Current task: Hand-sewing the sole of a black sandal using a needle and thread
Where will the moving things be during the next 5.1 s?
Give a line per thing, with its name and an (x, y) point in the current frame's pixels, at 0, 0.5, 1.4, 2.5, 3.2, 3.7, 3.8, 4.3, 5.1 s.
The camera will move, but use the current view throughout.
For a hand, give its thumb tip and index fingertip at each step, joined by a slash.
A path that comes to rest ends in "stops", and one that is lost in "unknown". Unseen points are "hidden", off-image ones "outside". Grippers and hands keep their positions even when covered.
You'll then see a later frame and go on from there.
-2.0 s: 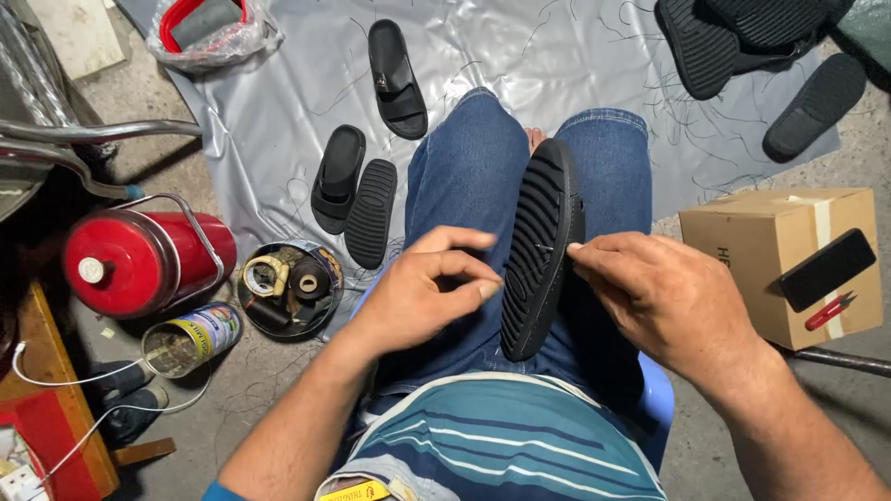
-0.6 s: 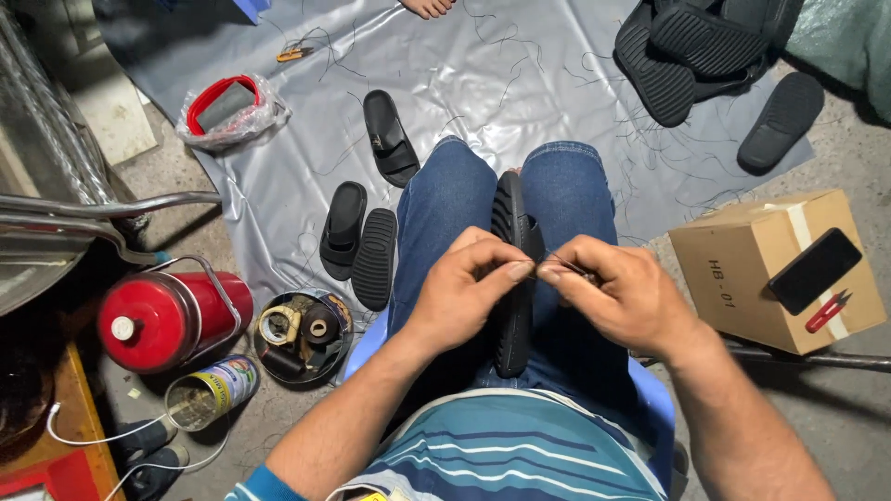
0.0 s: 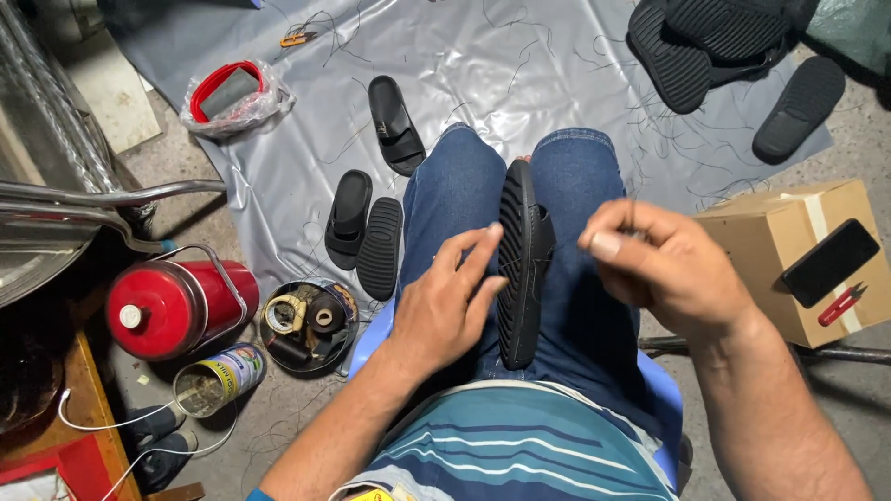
sewing needle awl: (632, 212) (643, 136) (541, 253) (546, 244) (535, 247) (548, 245) (549, 249) (608, 263) (643, 196)
black sewing thread: (564, 248) (554, 224) hidden hidden (496, 270) (532, 265) (539, 264) (574, 258) (571, 245)
left hand: (500, 284)/(495, 226) (522, 304)/(518, 245) (529, 287)/(518, 251) (530, 281)/(529, 258) (476, 284)/(480, 280) (505, 274)/(550, 225) (501, 271)/(553, 226) (547, 263)/(556, 250) (499, 269)/(506, 227)
right hand: (597, 243)/(591, 248) (607, 160)/(599, 174) (587, 274)/(545, 249) (582, 275)/(545, 241) (571, 268)/(549, 242) (566, 266)/(546, 244) (578, 280)/(550, 245) (631, 286)/(596, 224) (603, 218)/(604, 226)

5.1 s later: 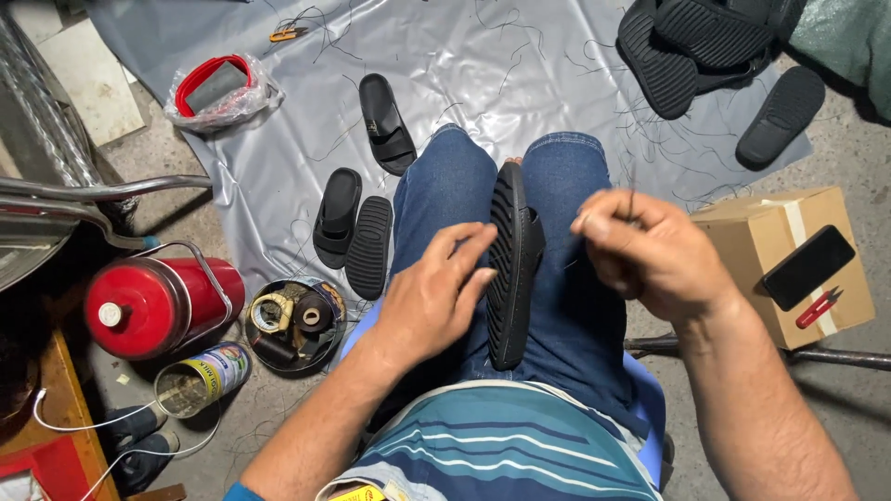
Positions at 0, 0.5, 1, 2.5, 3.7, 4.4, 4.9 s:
sewing needle awl: (631, 203) (633, 142) (667, 196) (541, 242) (529, 239) (628, 243) (559, 243)
black sewing thread: (560, 250) (534, 214) (586, 231) hidden (514, 240) (578, 239) (541, 258)
left hand: (488, 273)/(495, 231) (514, 300)/(510, 239) (350, 215)/(361, 224) (526, 280)/(527, 256) (498, 252)/(504, 222) (552, 259)/(554, 241) (524, 276)/(531, 273)
right hand: (591, 224)/(591, 232) (593, 154)/(584, 175) (663, 205)/(658, 167) (578, 270)/(548, 237) (565, 261)/(543, 238) (664, 260)/(597, 218) (559, 244)/(556, 241)

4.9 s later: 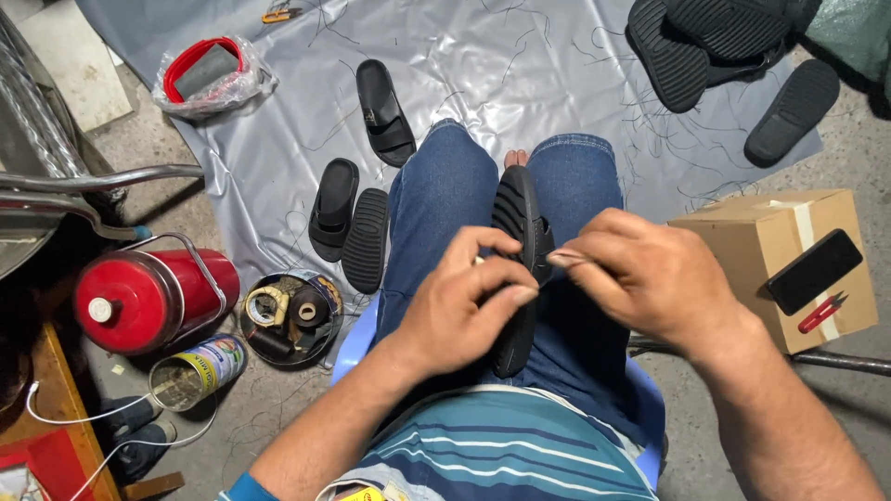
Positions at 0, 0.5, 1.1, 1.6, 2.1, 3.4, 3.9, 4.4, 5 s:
black slide sandal: (518, 269) (516, 272) (518, 268) (516, 266) (514, 258) (510, 248) (517, 234) (510, 247) (515, 245)
sewing needle awl: (564, 256) (685, 177) (642, 144) (549, 297) (541, 313) (526, 257) (538, 252) (522, 252) (533, 252)
black sewing thread: (544, 273) (570, 248) (564, 229) hidden hidden hidden hidden (504, 266) (540, 270)
left hand: (527, 292)/(534, 288) (504, 282)/(497, 223) (497, 271)/(522, 242) (526, 313)/(512, 242) (509, 322)/(503, 273) (510, 282)/(499, 263) (521, 281)/(517, 261) (486, 280)/(492, 262) (499, 278)/(517, 246)
right hand: (564, 258)/(561, 254) (667, 183)/(658, 199) (627, 152)/(623, 166) (546, 299)/(541, 311) (538, 321)/(533, 333) (577, 274)/(526, 250) (575, 273)/(538, 247) (557, 272)/(535, 252) (563, 279)/(535, 251)

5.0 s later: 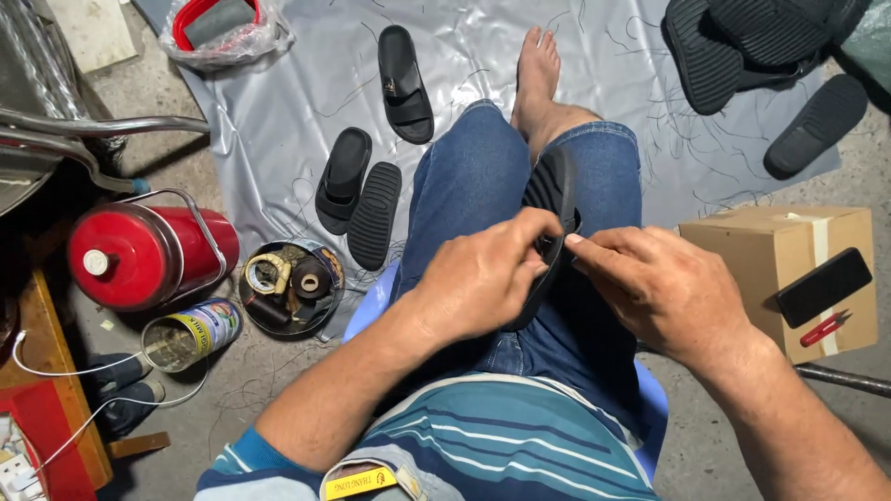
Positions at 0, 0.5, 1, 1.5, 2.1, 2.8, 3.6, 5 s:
sewing needle awl: (568, 242) (649, 266) (590, 269) (579, 262) (588, 279) (695, 177) (570, 237) (575, 228)
black sewing thread: (574, 262) (608, 269) (560, 266) (552, 269) (547, 275) (577, 249) hidden (536, 245)
left hand: (532, 266)/(555, 235) (563, 276)/(577, 219) (546, 265)/(553, 253) (526, 272)/(534, 261) (525, 274)/(527, 258) (535, 292)/(538, 230) (539, 272)/(534, 231) (499, 250)/(503, 245)
right hand: (596, 273)/(571, 241) (670, 289)/(625, 233) (571, 274)/(566, 277) (569, 273)/(574, 258) (557, 277)/(563, 276) (652, 194)/(641, 208) (621, 271)/(577, 232) (610, 256)/(594, 228)

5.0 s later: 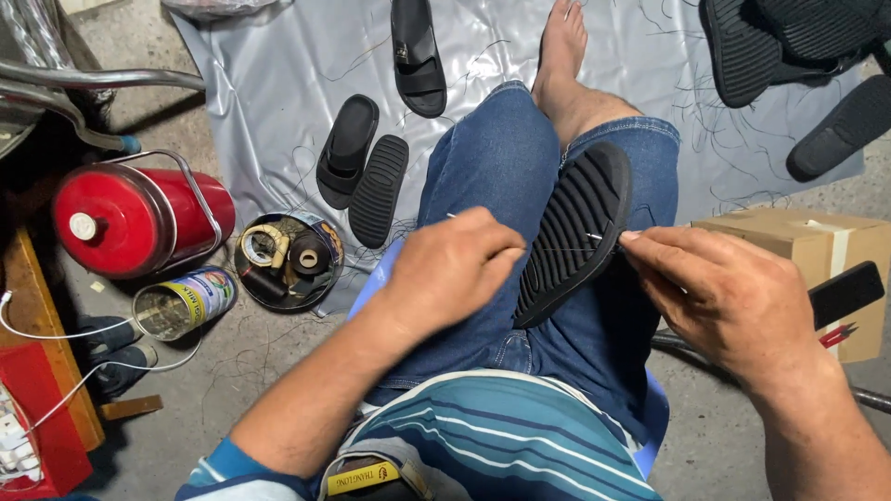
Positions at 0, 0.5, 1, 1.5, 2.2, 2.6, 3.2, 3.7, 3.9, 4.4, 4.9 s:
black slide sandal: (574, 234) (584, 235) (582, 237) (579, 252) (580, 258) (578, 255) (578, 255) (573, 252) (571, 243) (577, 231) (571, 214)
sewing needle awl: (601, 237) (607, 238) (697, 260) (640, 251) (607, 251) (757, 171) (716, 185) (607, 236) (597, 231) (604, 228) (603, 225)
black sewing thread: (557, 250) (590, 235) (647, 269) (601, 239) (586, 269) (649, 262) (603, 227) hidden hidden hidden hidden
left hand: (517, 254)/(520, 247) (567, 255)/(583, 226) (599, 277)/(619, 211) (584, 234)/(590, 222) (560, 287)/(577, 271) (541, 381)/(576, 393) (516, 251)/(543, 213) (570, 284)/(570, 227) (573, 268)/(567, 236) (574, 263)/(581, 240) (580, 263)/(587, 238)
right hand: (637, 270)/(623, 240) (629, 274)/(616, 241) (727, 293)/(677, 225) (623, 251)/(609, 242) (599, 269)/(609, 256) (686, 212)/(680, 221) (691, 188)/(686, 197) (657, 274)/(615, 234) (645, 267)/(599, 227) (652, 264)/(604, 224) (636, 248)/(609, 219)

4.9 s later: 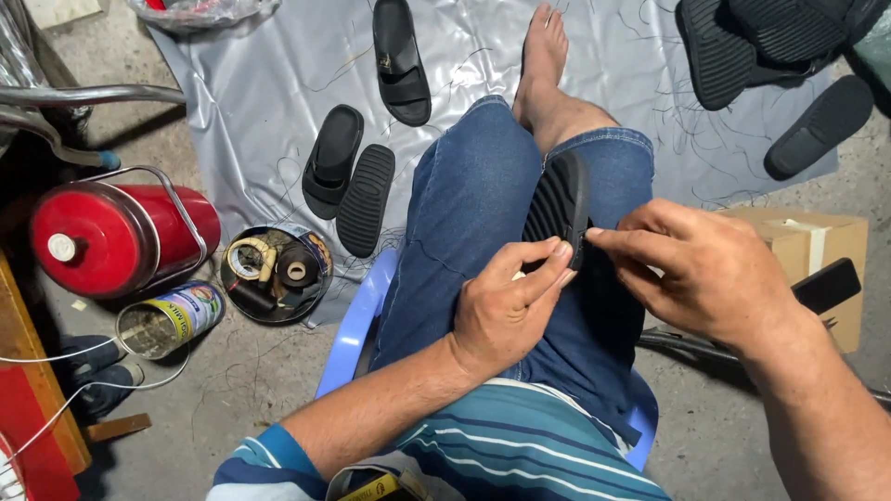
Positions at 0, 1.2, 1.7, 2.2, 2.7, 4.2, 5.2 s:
black slide sandal: (555, 230) (552, 257) (554, 269) (561, 271) (564, 278) (553, 254) (554, 226)
sewing needle awl: (588, 238) (577, 242) (671, 261) (619, 261) (637, 273) (581, 241) (559, 229)
black sewing thread: hidden (556, 239) (620, 270) (585, 262) (569, 268) hidden hidden
left hand: (566, 276)/(571, 253) (541, 258)/(547, 227) (568, 273)/(588, 226) (569, 261)/(576, 248) (545, 280)/(564, 229) (559, 281)/(552, 247) (560, 274)/(566, 251)
right hand: (620, 260)/(592, 232) (608, 276)/(585, 244) (696, 291)/(643, 228) (599, 274)/(596, 272) (591, 281)/(588, 278) (632, 263)/(584, 231) (598, 247)/(591, 231)

